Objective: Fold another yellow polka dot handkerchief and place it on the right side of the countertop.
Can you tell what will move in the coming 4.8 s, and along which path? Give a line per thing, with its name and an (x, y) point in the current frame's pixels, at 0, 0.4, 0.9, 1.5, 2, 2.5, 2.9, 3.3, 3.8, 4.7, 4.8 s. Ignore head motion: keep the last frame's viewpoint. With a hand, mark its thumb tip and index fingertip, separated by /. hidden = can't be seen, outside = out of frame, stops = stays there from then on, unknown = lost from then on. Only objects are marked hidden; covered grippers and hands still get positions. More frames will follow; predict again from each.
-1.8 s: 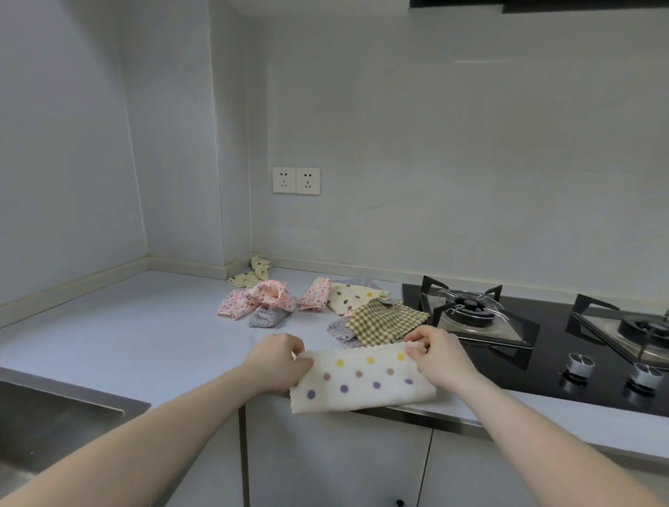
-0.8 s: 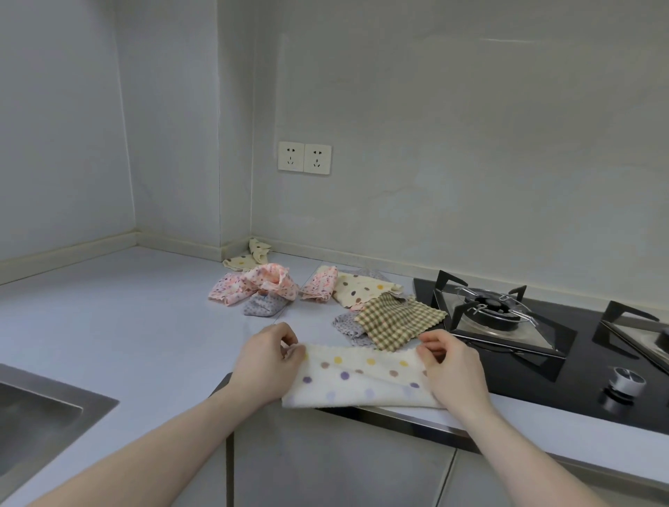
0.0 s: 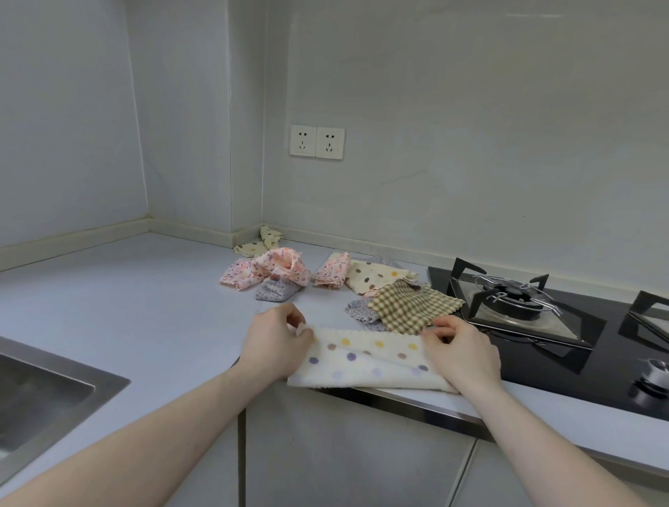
pale yellow polka dot handkerchief: (366, 360) (363, 360) (379, 352) (343, 363) (342, 352) (343, 356) (343, 346) stops
left hand: (305, 325)/(303, 324) (302, 329)/(303, 318) (298, 338)/(317, 344) (292, 329)/(305, 327) (316, 333)/(309, 306) (317, 344)/(314, 343) (315, 332)/(318, 324) (304, 336)/(325, 331) (308, 334)/(319, 327) (315, 333)/(329, 320) (319, 333)/(326, 315)
right hand: (429, 327)/(429, 322) (421, 341)/(422, 340) (417, 306)/(423, 297) (326, 324)/(328, 310) (358, 327)/(366, 322) (367, 344)/(359, 318) (369, 334)/(372, 327) (369, 338)/(354, 321) (373, 340)/(360, 339) (349, 345)/(366, 350) (350, 345)/(366, 341)

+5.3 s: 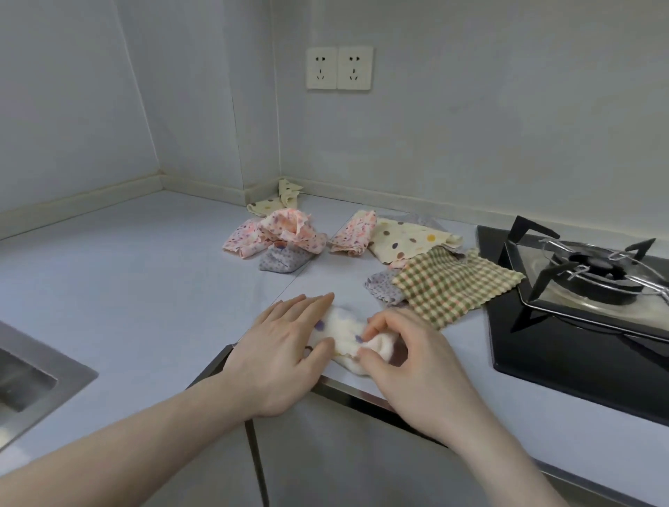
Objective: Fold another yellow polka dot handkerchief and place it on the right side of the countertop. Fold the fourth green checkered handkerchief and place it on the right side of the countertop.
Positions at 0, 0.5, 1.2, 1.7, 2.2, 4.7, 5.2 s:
pale yellow polka dot handkerchief: (347, 338) (346, 347) (636, 258) outside hidden outside hidden
left hand: (327, 332)/(334, 285) (322, 349)/(333, 306) (658, 107)/(633, 133) unknown
right hand: (367, 350)/(369, 345) (373, 354)/(370, 320) outside unknown

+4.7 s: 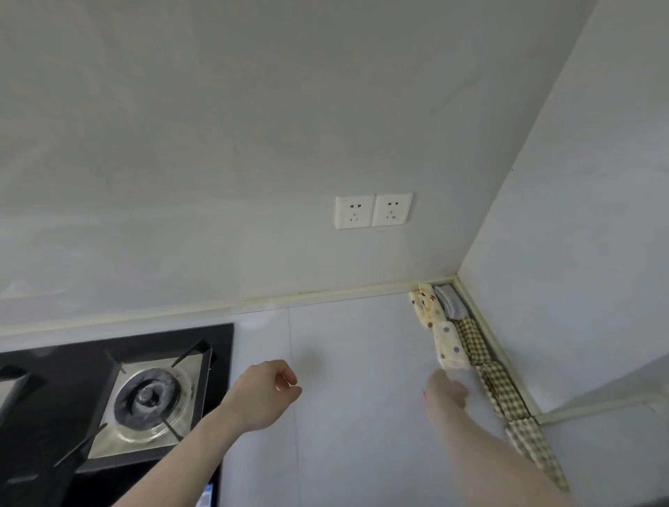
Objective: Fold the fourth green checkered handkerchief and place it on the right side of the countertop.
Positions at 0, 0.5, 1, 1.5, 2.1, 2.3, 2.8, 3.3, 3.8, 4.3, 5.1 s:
left hand: (298, 386)/(294, 386) outside outside unknown
right hand: (436, 371)/(439, 383) (120, 460)/(133, 435) outside outside outside outside outside outside outside outside outside

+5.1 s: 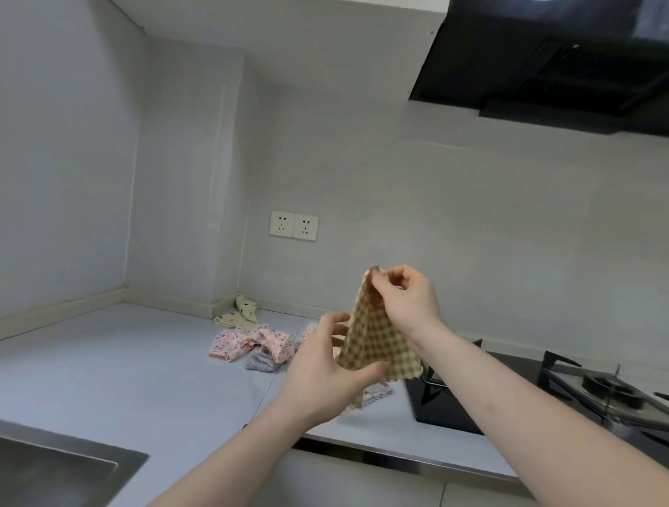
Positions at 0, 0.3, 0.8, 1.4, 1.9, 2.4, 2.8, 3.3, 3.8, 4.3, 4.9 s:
green checkered handkerchief: (376, 337) (362, 366) (349, 392) (353, 365) (351, 418) (344, 400) (339, 406) (342, 406) (346, 405) (344, 400) (317, 415)
left hand: (385, 364)/(358, 321) (339, 343)/(332, 347) (295, 328)/(268, 345) (310, 359)/(294, 370) (310, 410)/(299, 414) (293, 375)/(291, 380) (291, 379)/(280, 368) (301, 403)/(300, 385) (300, 406)/(294, 383) (283, 386)/(287, 375) (274, 384)/(283, 374)
right hand: (371, 267)/(375, 280) (385, 294)/(392, 298) (399, 316)/(402, 333) (414, 351)/(411, 362) (405, 397)/(409, 400) (385, 366)/(390, 366) (385, 380)/(394, 372) (383, 388)/(389, 380) (386, 380)/(390, 383) (365, 345)/(367, 351) (302, 380)/(299, 380)

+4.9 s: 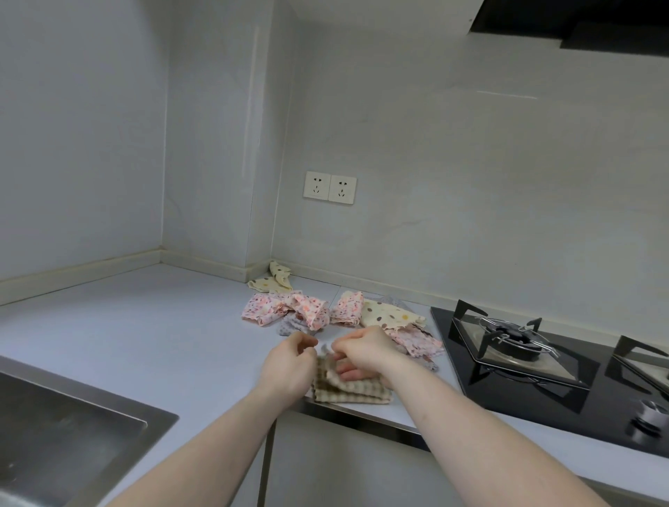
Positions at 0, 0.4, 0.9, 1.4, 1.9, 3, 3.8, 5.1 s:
green checkered handkerchief: (351, 387) (353, 378) (351, 378) (355, 377) (355, 379) (355, 373) (359, 369) (597, 169)
left hand: (307, 352)/(316, 342) (323, 350)/(318, 343) (325, 373)/(323, 340) (332, 367)/(331, 358) (317, 364)/(335, 363) (336, 355)/(320, 373) (350, 367)/(329, 351) (506, 255)/(491, 259)
right hand: (337, 350)/(334, 350) (380, 348)/(380, 349) (367, 366)/(372, 346) (372, 371)/(369, 358) (378, 369)/(373, 365) (368, 362)/(381, 383) (370, 381)/(367, 370) (600, 276)/(584, 263)

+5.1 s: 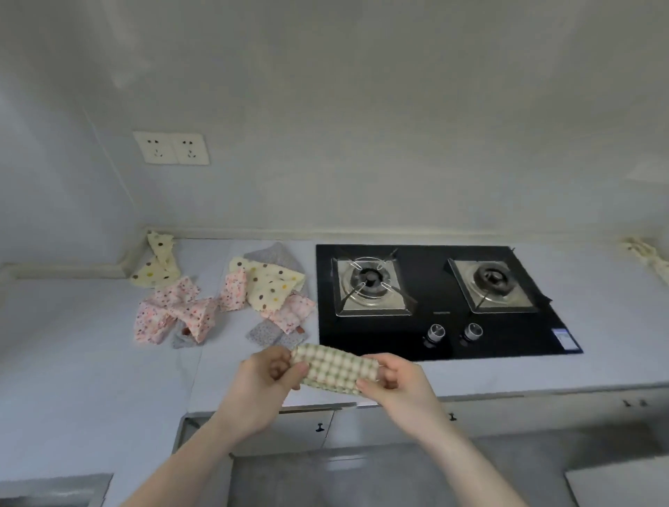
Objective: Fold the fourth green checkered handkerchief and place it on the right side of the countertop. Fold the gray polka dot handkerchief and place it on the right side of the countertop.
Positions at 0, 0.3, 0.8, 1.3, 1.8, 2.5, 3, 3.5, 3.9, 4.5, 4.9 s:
green checkered handkerchief: (334, 369) (476, 354) outside outside outside outside outside outside hidden hidden hidden
left hand: (305, 366)/(289, 381) (419, 341)/(415, 350) (666, 337)/(650, 346) outside outside outside outside (645, 313)/(643, 314) (579, 362)/(573, 358) (424, 447)/(421, 442) (337, 415)/(331, 407)
right hand: (357, 384)/(355, 365) (472, 376)/(471, 360) outside outside outside outside outside (637, 327)/(640, 322) (584, 327)/(573, 308) (441, 366)/(424, 346) (358, 359)/(343, 344)

